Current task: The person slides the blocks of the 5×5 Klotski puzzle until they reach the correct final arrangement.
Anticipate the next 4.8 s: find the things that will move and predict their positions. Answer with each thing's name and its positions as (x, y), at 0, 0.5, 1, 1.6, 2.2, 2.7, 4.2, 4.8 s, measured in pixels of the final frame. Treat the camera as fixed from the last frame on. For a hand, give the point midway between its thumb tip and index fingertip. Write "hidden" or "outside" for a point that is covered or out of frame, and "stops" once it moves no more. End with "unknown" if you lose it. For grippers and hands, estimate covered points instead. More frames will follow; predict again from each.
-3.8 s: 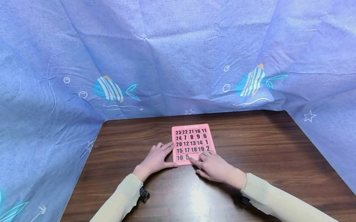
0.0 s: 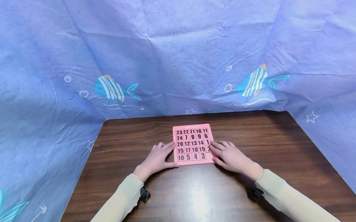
pink tile number 2: (209, 149) (210, 156) stops
pink tile number 1: (207, 142) (207, 142) (207, 142) (208, 143) (208, 144) (209, 149) stops
right hand: (211, 153) (213, 161) (212, 150) (212, 149) (211, 152) (212, 158) (211, 147) (208, 135)

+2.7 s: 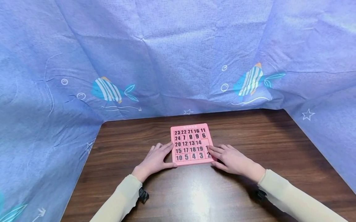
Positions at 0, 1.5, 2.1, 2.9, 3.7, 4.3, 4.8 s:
right hand: (210, 157) (209, 146) (206, 134) (205, 140) (201, 137) (198, 137) (189, 138)

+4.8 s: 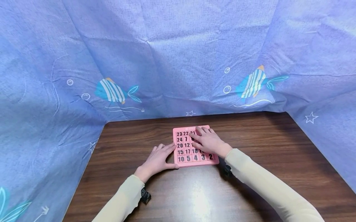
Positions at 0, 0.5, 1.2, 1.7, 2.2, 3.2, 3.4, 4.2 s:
right hand: (191, 139) (198, 139) (185, 141) (192, 140) (187, 140) (184, 143) (185, 143) (182, 142)

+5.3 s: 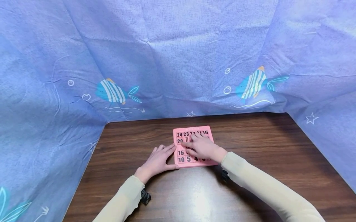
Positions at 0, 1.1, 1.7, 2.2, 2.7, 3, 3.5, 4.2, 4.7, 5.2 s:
pink tile number 10: (181, 160) (181, 160) (181, 160) (181, 160) (181, 153) stops
right hand: (183, 148) (185, 155) (184, 153) (186, 167) (186, 159) (186, 161) (191, 166) (196, 164) (197, 165) (200, 163)

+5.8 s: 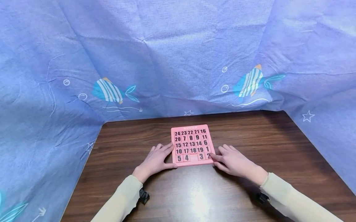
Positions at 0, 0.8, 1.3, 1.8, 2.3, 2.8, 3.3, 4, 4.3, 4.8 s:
pink tile number 3: (201, 157) (194, 157) stops
pink tile number 6: (205, 142) (205, 142) (206, 144) (207, 149) stops
right hand: (213, 161) (205, 161) (207, 149) (209, 155) (205, 137) (205, 139) (202, 139) (201, 137) (197, 138) (203, 138)

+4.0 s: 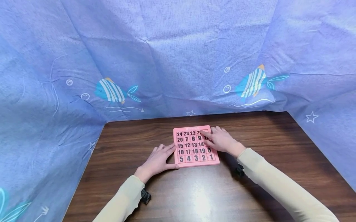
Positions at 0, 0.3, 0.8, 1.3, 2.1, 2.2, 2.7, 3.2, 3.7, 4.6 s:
right hand: (203, 138) (199, 138) (205, 138) (201, 138) (191, 139) (193, 138) (196, 138) (190, 139) (189, 138) (185, 142)

